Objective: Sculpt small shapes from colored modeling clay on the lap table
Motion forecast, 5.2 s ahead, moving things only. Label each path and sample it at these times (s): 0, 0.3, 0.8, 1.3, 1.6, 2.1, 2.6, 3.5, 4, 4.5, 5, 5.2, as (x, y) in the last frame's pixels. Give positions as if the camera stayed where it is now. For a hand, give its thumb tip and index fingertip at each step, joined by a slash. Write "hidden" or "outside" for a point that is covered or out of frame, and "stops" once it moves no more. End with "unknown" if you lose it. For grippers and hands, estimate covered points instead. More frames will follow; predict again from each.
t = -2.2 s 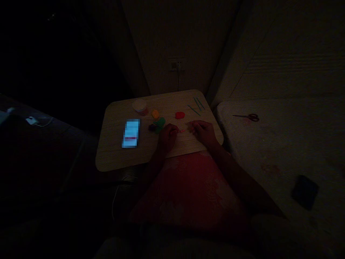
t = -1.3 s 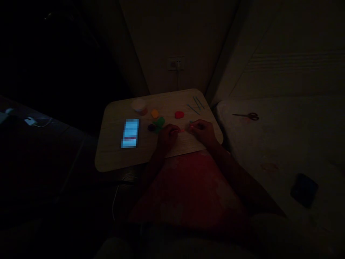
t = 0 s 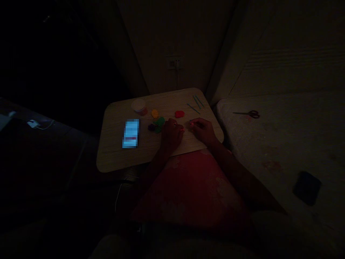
left hand: (183, 130)/(182, 129) (182, 131)/(181, 131) (182, 131)/(180, 130) (182, 131)/(181, 130) (182, 131)/(180, 130) (182, 131)/(180, 130) (182, 131)/(180, 129) (183, 132)/(181, 130) (182, 133)/(182, 131) (183, 131)/(180, 130) (178, 129)/(178, 125) (174, 126)/(177, 122)
right hand: (190, 124)/(191, 125) (194, 120)/(196, 130) (191, 123)/(189, 123) (191, 124)/(191, 127) (191, 123)/(189, 122) (188, 127)/(189, 126) (190, 123)/(189, 123) (184, 133)/(186, 131) (183, 133)/(185, 131) (184, 131)/(185, 129) (186, 129)/(185, 128) (186, 129)/(185, 127)

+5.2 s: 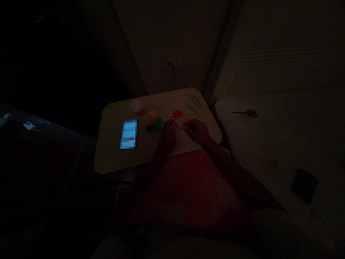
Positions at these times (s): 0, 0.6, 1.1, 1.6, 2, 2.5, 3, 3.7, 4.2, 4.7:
left hand: (173, 126)/(175, 122) (182, 133)/(181, 122) (183, 133)/(186, 134) (179, 132)/(179, 137) (176, 130)/(175, 136) (176, 130)/(176, 136) (176, 130)/(176, 136) (176, 130)/(177, 136) (177, 130)/(177, 136) (179, 131)/(181, 133)
right hand: (185, 129)/(184, 127) (181, 136)/(177, 130) (182, 136)/(179, 132) (187, 130)/(185, 132) (188, 125)/(187, 126) (190, 125)/(187, 125) (192, 123)/(188, 125) (189, 125)/(192, 128) (192, 121)/(190, 121) (190, 123)/(191, 122)

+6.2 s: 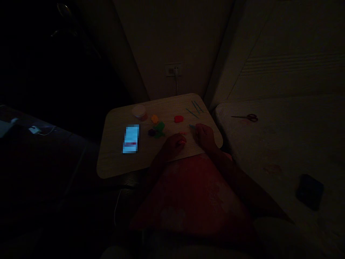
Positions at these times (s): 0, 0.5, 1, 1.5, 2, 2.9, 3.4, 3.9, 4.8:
small red clay strip: (183, 141) (182, 141) (182, 142) (183, 141) (182, 141) (174, 135) stops
left hand: (184, 142)/(184, 145) (184, 142)/(185, 145) (184, 142)/(184, 145) (184, 142)/(184, 145) (184, 142)/(184, 145) (174, 132)/(176, 135) (176, 133)/(178, 136) stops
right hand: (196, 124)/(197, 134) (195, 126)/(191, 125) (192, 128)/(197, 131) (195, 125)/(192, 128) (193, 127)/(190, 128) (195, 126)/(191, 124) (193, 127)/(191, 130) (191, 129)/(190, 127) (191, 129)/(189, 128)

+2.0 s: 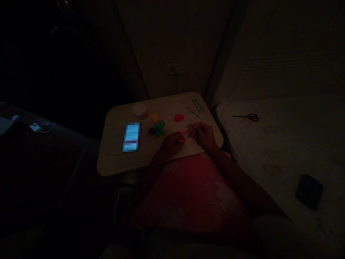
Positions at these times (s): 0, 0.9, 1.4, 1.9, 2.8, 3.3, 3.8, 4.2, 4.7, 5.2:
small red clay strip: (182, 140) (174, 134) stops
left hand: (184, 140)/(184, 144) (174, 130)/(176, 133) (177, 132)/(178, 135) (177, 133)/(179, 136) stops

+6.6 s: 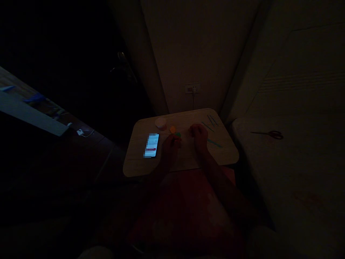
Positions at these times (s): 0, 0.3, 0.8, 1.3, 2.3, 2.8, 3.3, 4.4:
small red clay strip: (185, 131) (183, 125) (188, 141) (191, 142) stops
left hand: (178, 142)/(180, 143) (185, 126)/(186, 126) (191, 139)/(192, 141) (193, 142)/(194, 144) stops
right hand: (193, 123)/(191, 129) (198, 123)/(194, 128) (204, 134)/(201, 135) (205, 137)/(202, 137) (204, 140)/(201, 139) (203, 141)/(201, 141) (203, 142)/(201, 142) (200, 143)/(200, 145)

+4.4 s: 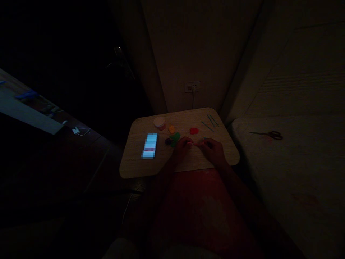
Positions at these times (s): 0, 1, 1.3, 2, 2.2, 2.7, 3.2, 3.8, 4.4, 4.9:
right hand: (200, 143)/(200, 146) (206, 140)/(203, 142) (206, 141)/(202, 138) (205, 140)/(203, 142) (205, 140)/(203, 140) (204, 141)/(202, 138) (203, 142)/(205, 144) (205, 140)/(203, 140) (204, 142)/(204, 143) (207, 139)/(203, 140)

